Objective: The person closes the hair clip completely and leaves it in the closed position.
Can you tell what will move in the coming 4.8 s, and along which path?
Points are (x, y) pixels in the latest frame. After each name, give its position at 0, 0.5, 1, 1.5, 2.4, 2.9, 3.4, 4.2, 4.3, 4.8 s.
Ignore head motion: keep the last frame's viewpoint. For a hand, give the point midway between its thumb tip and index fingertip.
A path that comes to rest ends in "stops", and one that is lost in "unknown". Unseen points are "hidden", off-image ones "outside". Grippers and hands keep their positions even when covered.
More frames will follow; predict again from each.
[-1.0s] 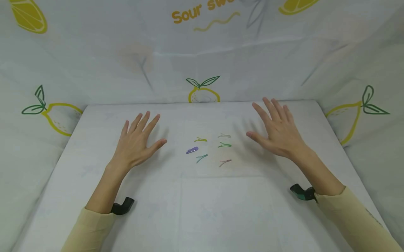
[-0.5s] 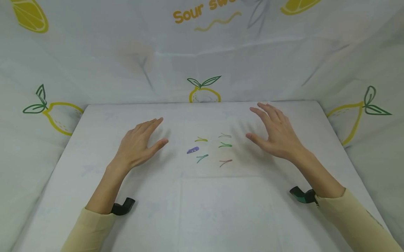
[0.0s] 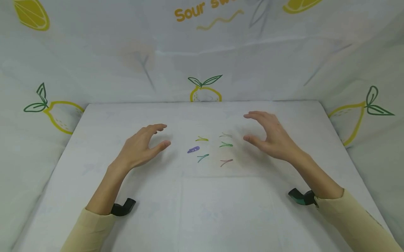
left hand: (171, 135) (179, 140) (187, 148) (195, 155) (213, 165) (221, 167) (224, 167) (227, 165) stops
right hand: (250, 128) (246, 134) (244, 139) (241, 144) (238, 154) (235, 158) (235, 160) stops

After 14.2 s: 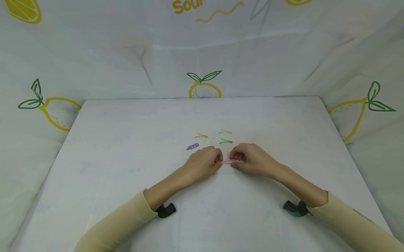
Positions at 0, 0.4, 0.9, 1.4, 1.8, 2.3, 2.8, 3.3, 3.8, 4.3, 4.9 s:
left hand: (225, 163) (224, 163) (219, 160) (211, 155) (206, 155) (203, 157) (206, 158) (208, 158) (209, 158) stops
right hand: (237, 163) (236, 162) (232, 160) (224, 157) (217, 155) (213, 156) (214, 157) (214, 157) (215, 156) (217, 155) (219, 155)

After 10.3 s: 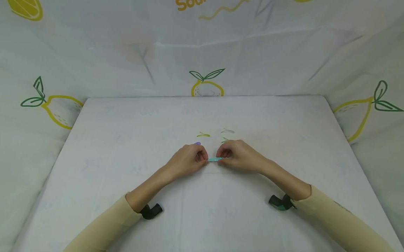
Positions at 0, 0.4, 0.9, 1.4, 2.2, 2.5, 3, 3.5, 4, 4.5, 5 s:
right hand: (223, 162) (224, 163) (224, 163) (224, 163) (224, 164) (224, 164) (224, 164) (224, 164) (223, 164) (222, 162) (217, 157)

